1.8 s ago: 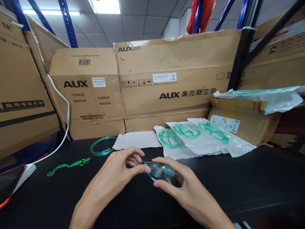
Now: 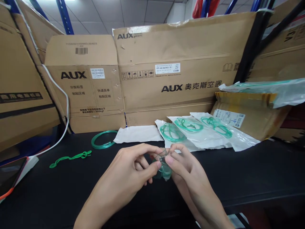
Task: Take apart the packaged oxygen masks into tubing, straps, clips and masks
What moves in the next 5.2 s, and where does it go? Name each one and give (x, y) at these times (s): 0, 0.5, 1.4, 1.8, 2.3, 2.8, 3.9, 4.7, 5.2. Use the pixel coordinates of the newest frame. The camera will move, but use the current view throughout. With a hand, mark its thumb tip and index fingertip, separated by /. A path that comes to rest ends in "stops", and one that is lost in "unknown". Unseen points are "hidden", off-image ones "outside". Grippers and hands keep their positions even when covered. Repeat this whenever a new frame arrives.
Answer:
clear green oxygen mask: (163, 165) (166, 167) (161, 150) (157, 159) (159, 158) (164, 158) (166, 161) (164, 169) (158, 174)
left hand: (160, 162)/(162, 153) (160, 165)/(163, 164) (160, 141)/(160, 151) (156, 145)/(156, 152) (157, 143)/(159, 150) (161, 149)/(163, 149) (165, 155)/(167, 152) (161, 173)/(165, 175) (156, 178)/(159, 180)
right hand: (168, 154)/(172, 154) (170, 153)/(173, 161) (155, 131)/(160, 138) (155, 139)/(158, 147) (162, 149)/(157, 147) (164, 150)/(162, 151) (166, 157)/(166, 159) (162, 171)/(167, 176) (164, 175)/(162, 185)

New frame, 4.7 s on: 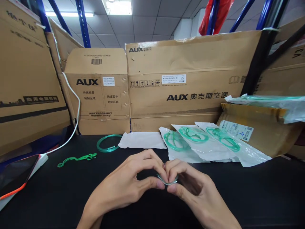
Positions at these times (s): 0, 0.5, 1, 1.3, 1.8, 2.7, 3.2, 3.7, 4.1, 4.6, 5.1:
clear green oxygen mask: (167, 179) (161, 183) (159, 184) (157, 185) (157, 184) (167, 170) (176, 169) (158, 197) (161, 202) (160, 205) (161, 209)
left hand: (165, 182)/(168, 185) (158, 187)/(162, 190) (153, 180)/(162, 186) (152, 179)/(160, 187) (153, 179)/(159, 185) (165, 175)/(165, 172) (177, 183)/(181, 178) (149, 207)/(159, 211) (148, 211)/(159, 215) (146, 211)/(157, 219) (149, 216)/(159, 227)
right hand: (166, 180)/(170, 186) (167, 185)/(165, 195) (168, 186)/(161, 200) (164, 185)/(157, 199) (162, 186)/(156, 197) (168, 175)/(168, 155) (177, 176)/(174, 161) (167, 211)/(161, 194) (162, 214)/(168, 213) (163, 215)/(162, 223) (162, 224)/outside

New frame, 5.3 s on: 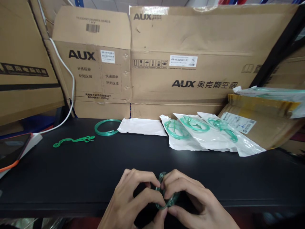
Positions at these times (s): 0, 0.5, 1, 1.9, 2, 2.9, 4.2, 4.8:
clear green oxygen mask: (164, 191) (165, 190) (168, 197) (170, 196) (171, 198) (164, 191) (165, 190) (165, 188)
left hand: (152, 198)/(162, 207) (161, 199)/(165, 202) (173, 214)/(165, 185) (161, 199)/(169, 199) (160, 201)/(168, 203) (155, 199)/(170, 203) (156, 198)/(168, 203) (159, 198)/(168, 202)
right hand: (167, 205)/(166, 206) (166, 199)/(164, 189) (169, 206)/(168, 195) (178, 205)/(167, 192) (178, 210)/(167, 194) (176, 209)/(163, 204) (178, 203)/(168, 195) (180, 201)/(168, 204)

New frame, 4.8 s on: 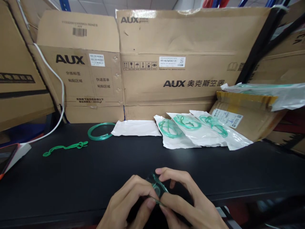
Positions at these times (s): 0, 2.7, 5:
clear green oxygen mask: (157, 188) (156, 189) (177, 162)
green elastic strap: (66, 148) (66, 148) (103, 156)
left hand: (151, 198)/(158, 201) (154, 204)/(155, 216) (93, 171)/(112, 155)
right hand: (171, 199)/(159, 203) (160, 199)/(164, 214) (179, 170)/(175, 155)

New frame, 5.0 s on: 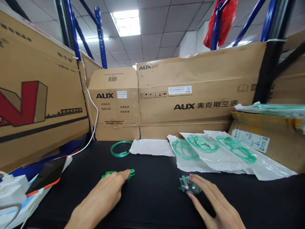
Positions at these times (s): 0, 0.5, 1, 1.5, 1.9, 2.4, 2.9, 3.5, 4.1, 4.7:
clear green oxygen mask: (190, 185) (192, 181) (192, 181) (192, 181) (192, 181) (192, 181) (192, 181) (192, 181) (192, 181) (187, 178)
green elastic strap: (119, 174) (160, 191) (145, 187) (153, 190) (157, 193) (160, 198) (153, 192) (153, 179) (160, 194) (156, 197)
left hand: (114, 185)/(129, 172) (169, 174)/(173, 173) unknown
right hand: (192, 194)/(187, 177) (205, 200)/(198, 175) unknown

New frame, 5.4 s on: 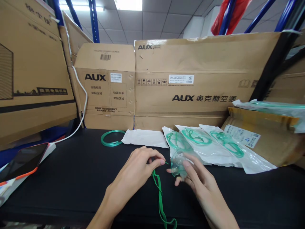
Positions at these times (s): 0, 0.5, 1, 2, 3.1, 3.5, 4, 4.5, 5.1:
clear green oxygen mask: (180, 165) (178, 165) (175, 165) (178, 167) (176, 169) (169, 166) (166, 164) (171, 170) (178, 179)
green elastic strap: (160, 196) (161, 198) (161, 196) (150, 161) (159, 196) (164, 194) (164, 189) (158, 175) (161, 191)
left hand: (163, 159)/(166, 162) (167, 162)/(168, 166) (168, 163)/(171, 167) (135, 157)/(142, 153) (173, 172)/(177, 166) (171, 171)/(175, 165) (167, 169)/(170, 163) (170, 171)/(176, 167) (164, 172)/(164, 175)
right hand: (183, 159)/(178, 153) (181, 161)/(175, 154) (179, 162)/(175, 153) (179, 165)/(174, 168) (177, 167)/(174, 169) (181, 167)/(179, 169) (196, 168)/(195, 169) (187, 168)/(186, 153) (174, 183)/(171, 167)

